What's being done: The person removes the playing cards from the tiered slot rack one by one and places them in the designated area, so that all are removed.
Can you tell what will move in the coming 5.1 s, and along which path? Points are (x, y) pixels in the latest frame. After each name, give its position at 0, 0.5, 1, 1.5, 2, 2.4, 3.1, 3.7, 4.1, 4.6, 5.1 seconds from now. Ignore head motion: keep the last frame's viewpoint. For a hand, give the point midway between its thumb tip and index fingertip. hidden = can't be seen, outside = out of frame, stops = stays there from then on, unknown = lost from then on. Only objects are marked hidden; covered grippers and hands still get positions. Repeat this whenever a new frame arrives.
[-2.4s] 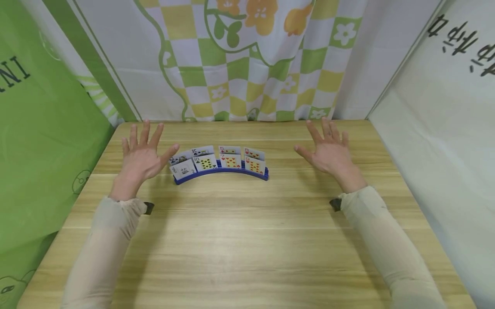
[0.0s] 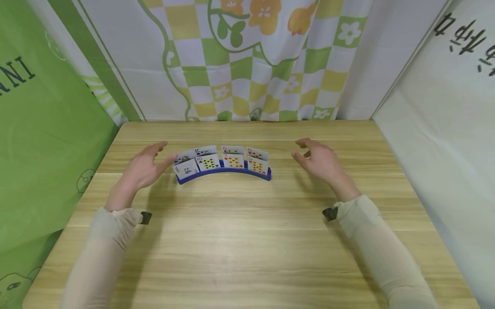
left hand: (175, 148) (177, 153) (178, 160) (178, 166) (177, 170) (177, 173) (179, 177) (182, 179) stops
right hand: (298, 147) (297, 149) (295, 151) (291, 153) (287, 157) (283, 161) (280, 164) (278, 165) (277, 166) (276, 165) (272, 165)

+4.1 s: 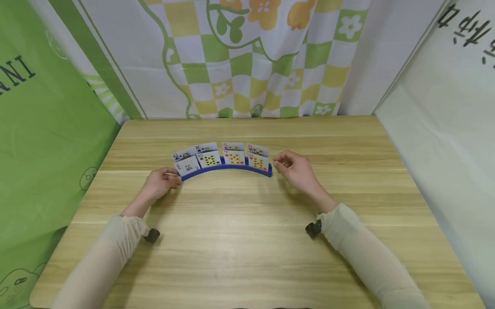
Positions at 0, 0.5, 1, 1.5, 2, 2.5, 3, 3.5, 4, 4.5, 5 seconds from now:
nine of hearts playing card: (258, 163) (258, 163) (259, 163) (259, 163) (263, 162) (267, 165) (272, 165) (281, 162) (289, 155) (293, 147) (293, 145)
right hand: (278, 162) (276, 162) (273, 161) (271, 161) (274, 158) (279, 157) (285, 155) (293, 150) (302, 142) (305, 135) (305, 133)

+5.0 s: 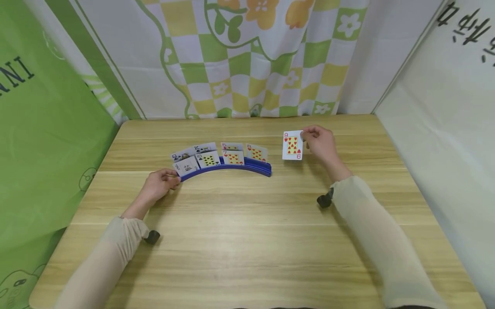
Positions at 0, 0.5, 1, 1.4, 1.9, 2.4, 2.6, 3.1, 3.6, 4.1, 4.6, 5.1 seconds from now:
right hand: (305, 132) (303, 132) (303, 133) (302, 136) (300, 141) (301, 142) (302, 141) (302, 141) (301, 140) (298, 141) (293, 143) (289, 145)

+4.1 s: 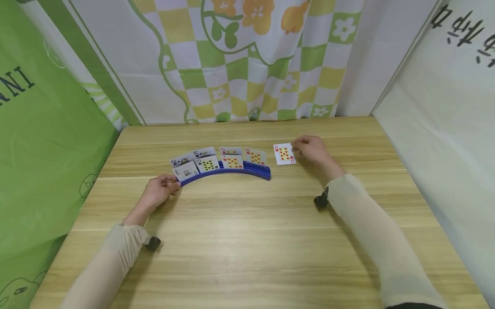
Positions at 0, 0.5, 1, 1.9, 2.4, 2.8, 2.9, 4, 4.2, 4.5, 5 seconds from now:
eight of hearts playing card: (255, 157) (255, 157) (255, 157) (255, 157) (255, 157) (256, 157) (256, 157) (261, 154) (264, 153) (268, 151) (275, 149)
right hand: (296, 144) (292, 146) (287, 148) (276, 152) (271, 154) (267, 155) (267, 155) (273, 144) (275, 143) (279, 140) (285, 137)

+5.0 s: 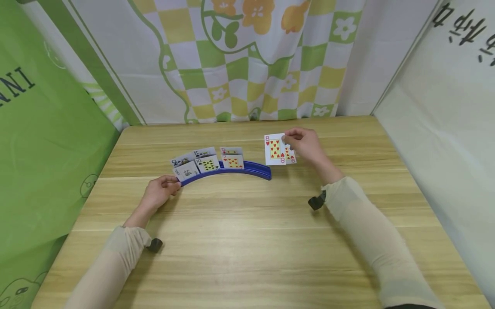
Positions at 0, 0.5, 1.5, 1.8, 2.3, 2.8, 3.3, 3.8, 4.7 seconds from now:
eight of hearts playing card: (275, 149) (283, 146) (295, 145) (297, 144) (302, 146) (303, 150) stops
right hand: (286, 137) (293, 134) (305, 133) (306, 133) (310, 134) (313, 139) (315, 143) (315, 143) (302, 142)

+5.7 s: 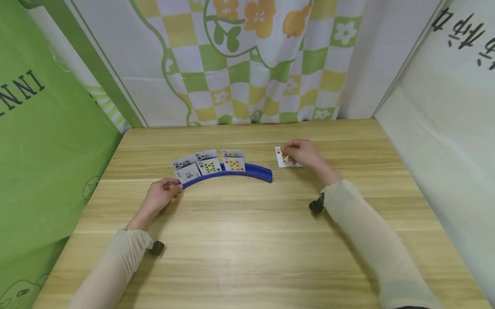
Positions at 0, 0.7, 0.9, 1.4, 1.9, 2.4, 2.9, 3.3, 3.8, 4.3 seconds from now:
right hand: (285, 149) (274, 152) (271, 152) (267, 153) (262, 155) (257, 158) (252, 159) (248, 160) (246, 161) (247, 158)

